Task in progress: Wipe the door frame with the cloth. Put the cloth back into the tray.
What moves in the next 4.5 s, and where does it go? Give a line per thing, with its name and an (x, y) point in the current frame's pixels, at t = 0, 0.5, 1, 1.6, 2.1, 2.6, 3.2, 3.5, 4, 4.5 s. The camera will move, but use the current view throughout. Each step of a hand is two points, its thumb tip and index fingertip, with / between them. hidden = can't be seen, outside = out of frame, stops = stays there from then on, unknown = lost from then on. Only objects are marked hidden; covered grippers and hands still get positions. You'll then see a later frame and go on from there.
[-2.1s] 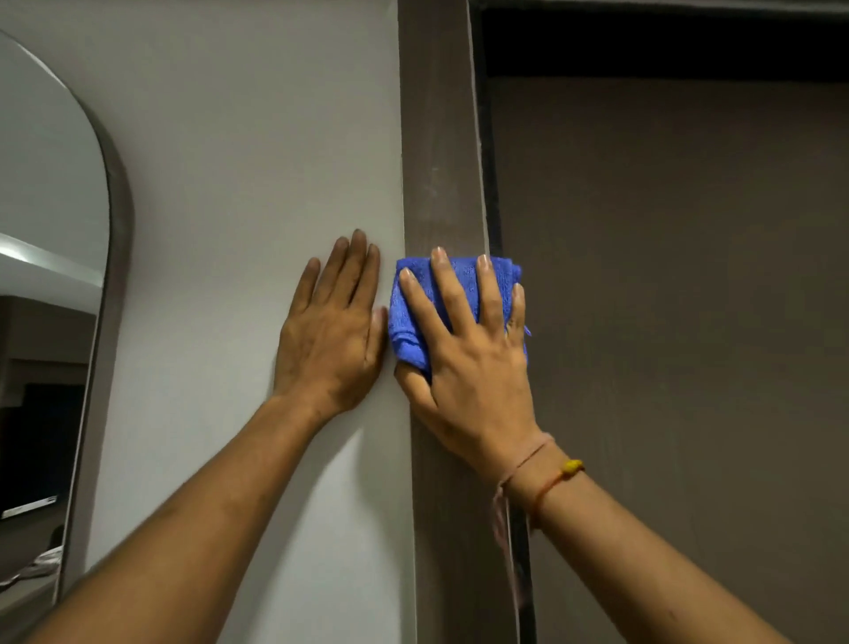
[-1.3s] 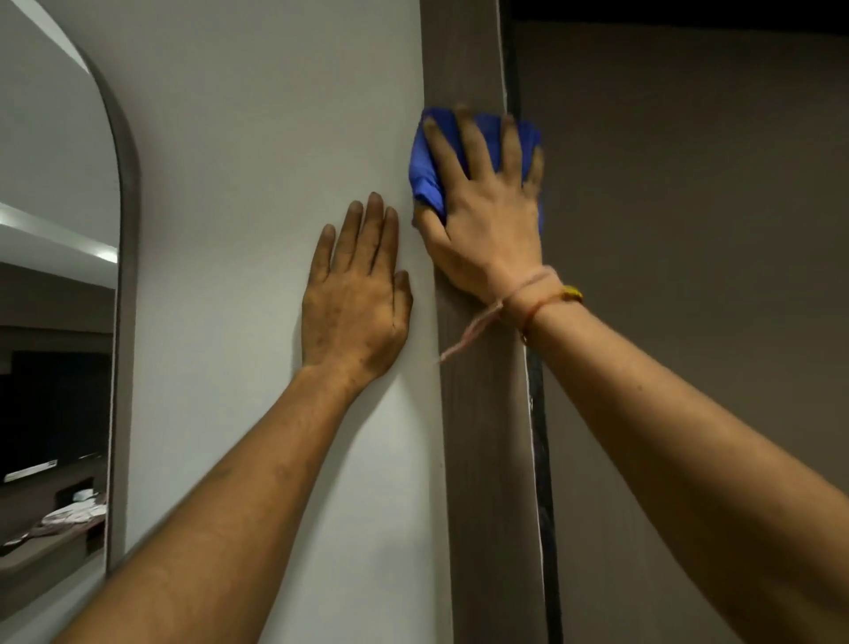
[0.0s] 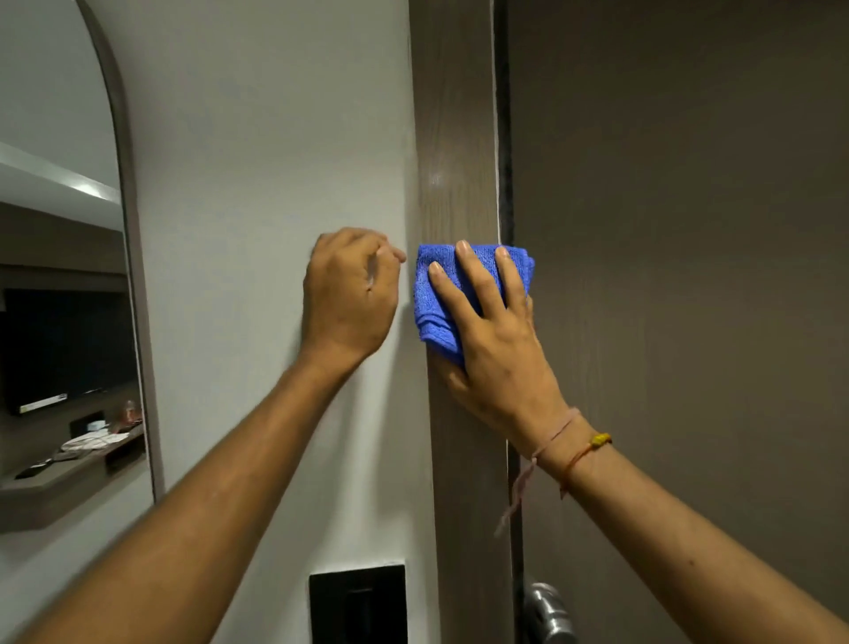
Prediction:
folded blue cloth: (471, 296) (470, 286) (463, 189) (451, 176) (455, 368) (482, 396) outside hidden hidden hidden
left hand: (380, 245)/(394, 255) (408, 269)/(404, 299) (369, 301)/(354, 235) (371, 300)/(354, 234) (365, 290)/(362, 266) (517, 387)/(526, 393) outside unknown
right hand: (430, 345)/(437, 265) (435, 330)/(438, 251) (397, 219)/(428, 137) (392, 210)/(414, 123) (413, 409)/(416, 328) (441, 443)/(521, 331) outside unknown

